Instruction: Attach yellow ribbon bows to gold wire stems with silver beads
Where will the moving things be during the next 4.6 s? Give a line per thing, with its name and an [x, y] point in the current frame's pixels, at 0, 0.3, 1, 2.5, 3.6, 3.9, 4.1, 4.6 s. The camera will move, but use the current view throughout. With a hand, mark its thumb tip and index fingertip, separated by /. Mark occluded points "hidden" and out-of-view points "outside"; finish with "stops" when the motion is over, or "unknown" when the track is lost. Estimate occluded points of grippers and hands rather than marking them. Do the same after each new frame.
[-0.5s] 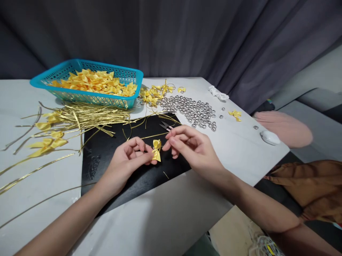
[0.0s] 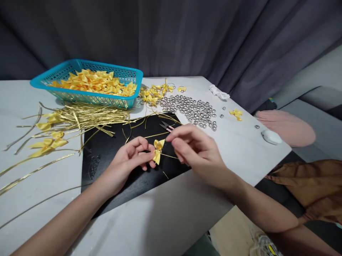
yellow ribbon bow with silver bead: [158, 151] [157, 152] [159, 147] [153, 146] stops
thin gold thread: [169, 156] [168, 159] [162, 152] [159, 147] [159, 151] [157, 153] stops
left hand: [158, 151]/[146, 152] [156, 153]/[146, 152] [157, 149]/[155, 146] [154, 145]/[151, 146] [150, 141]/[137, 136] [153, 144]/[138, 140] [153, 144]/[137, 141] [151, 143]/[134, 142]
right hand: [174, 137]/[170, 141] [166, 143]/[159, 146] [155, 149]/[163, 152] [162, 144]/[163, 148] [161, 149]/[167, 158] [157, 154]/[167, 162] [160, 150]/[169, 151] [158, 155]/[163, 155]

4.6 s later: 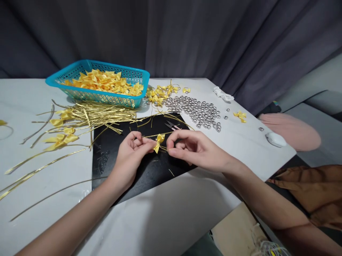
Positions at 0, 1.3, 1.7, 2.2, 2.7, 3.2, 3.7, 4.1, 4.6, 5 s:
yellow ribbon bow with silver bead: [159, 142] [164, 140] [172, 149] [171, 150] [172, 153] [167, 147] [162, 146] [162, 148] [170, 169] [174, 154]
thin gold thread: [165, 149] [177, 141] [176, 148] [175, 145] [174, 159] [179, 146] [168, 160] [171, 148] [164, 178] [170, 154]
left hand: [159, 141]/[142, 139] [166, 147]/[161, 137] [174, 154]/[169, 149] [170, 155]/[167, 153] [171, 154]/[167, 152] [168, 150]/[165, 147] [164, 145]/[160, 144] [161, 156]/[162, 149] [158, 172]/[160, 178] [171, 157]/[166, 152]
right hand: [167, 152]/[171, 153] [179, 128]/[179, 134] [176, 128]/[175, 132] [176, 125]/[174, 133] [173, 131]/[172, 135] [193, 135]/[189, 137] [170, 149]/[170, 153] [184, 128]/[182, 134] [152, 139]/[153, 144] [167, 126]/[167, 131]

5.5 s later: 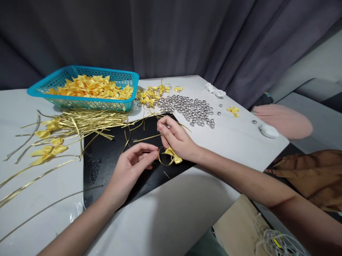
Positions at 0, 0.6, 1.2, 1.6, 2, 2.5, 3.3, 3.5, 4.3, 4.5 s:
yellow ribbon bow with silver bead: [173, 156] [172, 163] [173, 167] [174, 168] [158, 149] [151, 147] [153, 147] [152, 147] [152, 151] [153, 151]
thin gold thread: [164, 161] [165, 176] [163, 175] [163, 177] [152, 154] [150, 160] [155, 156] [154, 157] stops
left hand: [162, 152]/[159, 150] [167, 160]/[160, 164] [170, 159]/[166, 164] [168, 162]/[165, 163] [157, 148]/[151, 151] [155, 150]/[148, 154] [153, 147]/[151, 144] [153, 147]/[152, 144] [154, 148]/[153, 148] [155, 146]/[153, 150]
right hand: [158, 124]/[159, 131] [152, 134]/[155, 138] [150, 141]/[153, 144] [150, 141]/[152, 144] [171, 114]/[172, 121] [158, 136]/[160, 145] [155, 144]/[155, 149] [154, 146]/[157, 152] [155, 149]/[159, 156] [155, 151]/[157, 157]

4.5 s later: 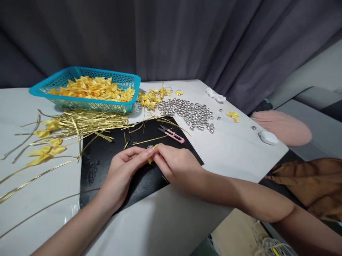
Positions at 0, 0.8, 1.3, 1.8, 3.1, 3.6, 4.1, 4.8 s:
yellow ribbon bow with silver bead: [152, 154] [145, 144] [138, 141] [142, 141] [153, 150] [154, 150] [154, 149] [150, 146]
thin gold thread: [152, 163] [148, 154] [158, 144] [160, 151] [153, 163] [155, 165] [154, 163] [151, 157]
left hand: [154, 150]/[152, 154] [144, 144]/[139, 142] [138, 141]/[131, 141] [142, 144]/[136, 142] [152, 151]/[151, 151] [155, 152]/[152, 152] [153, 152]/[150, 151] [149, 148]/[147, 148]
right hand: [154, 155]/[156, 160] [146, 163]/[150, 155] [168, 144]/[171, 148] [176, 157]/[177, 155] [151, 156]/[156, 163] [152, 156]/[158, 163] [153, 156]/[157, 164] [156, 151]/[151, 149]

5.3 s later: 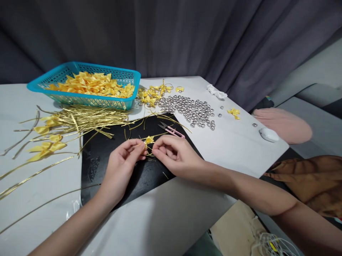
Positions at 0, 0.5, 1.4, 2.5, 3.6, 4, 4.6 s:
yellow ribbon bow with silver bead: [149, 142] [158, 152] [164, 161] [160, 156] [154, 148] [153, 149] [160, 157]
thin gold thread: [150, 153] [160, 160] [163, 164] [161, 163] [156, 160] [154, 158] [160, 163]
left hand: [150, 144]/[147, 146] [158, 152]/[157, 153] [164, 159]/[164, 160] [160, 155]/[159, 157] [156, 147]/[153, 148] [155, 147]/[153, 146] [161, 155]/[160, 155]
right hand: [153, 152]/[154, 156] [159, 145]/[159, 147] [158, 151]/[161, 153] [160, 149]/[162, 153] [159, 160]/[159, 163] [159, 160]/[159, 164] [158, 146]/[160, 149]

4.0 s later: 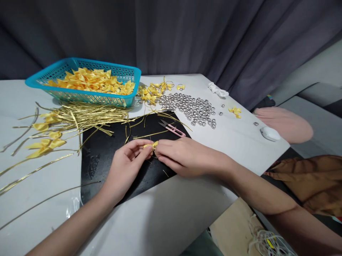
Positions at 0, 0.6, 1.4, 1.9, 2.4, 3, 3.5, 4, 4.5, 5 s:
yellow ribbon bow with silver bead: [153, 146] [160, 155] [153, 146] [152, 144] [152, 145] [155, 153] [156, 152] [158, 152] [157, 151] [152, 150]
thin gold thread: [154, 156] [160, 161] [154, 157] [152, 152] [150, 152] [158, 157] [159, 157] [159, 159] [157, 157] [155, 156]
left hand: [156, 145]/[154, 144] [161, 153]/[161, 153] [155, 145]/[153, 144] [153, 142]/[152, 142] [155, 143]/[152, 142] [159, 149]/[158, 149] [159, 148]/[158, 149] [159, 149]/[158, 150] [157, 149]/[157, 148] [154, 148]/[156, 147]
right hand: [159, 158]/[159, 162] [159, 143]/[160, 146] [158, 154]/[158, 158] [159, 157]/[155, 157] [160, 160]/[150, 158] [149, 147]/[153, 146] [150, 142]/[154, 144] [153, 140]/[157, 144] [156, 140]/[155, 147] [151, 141]/[152, 144]

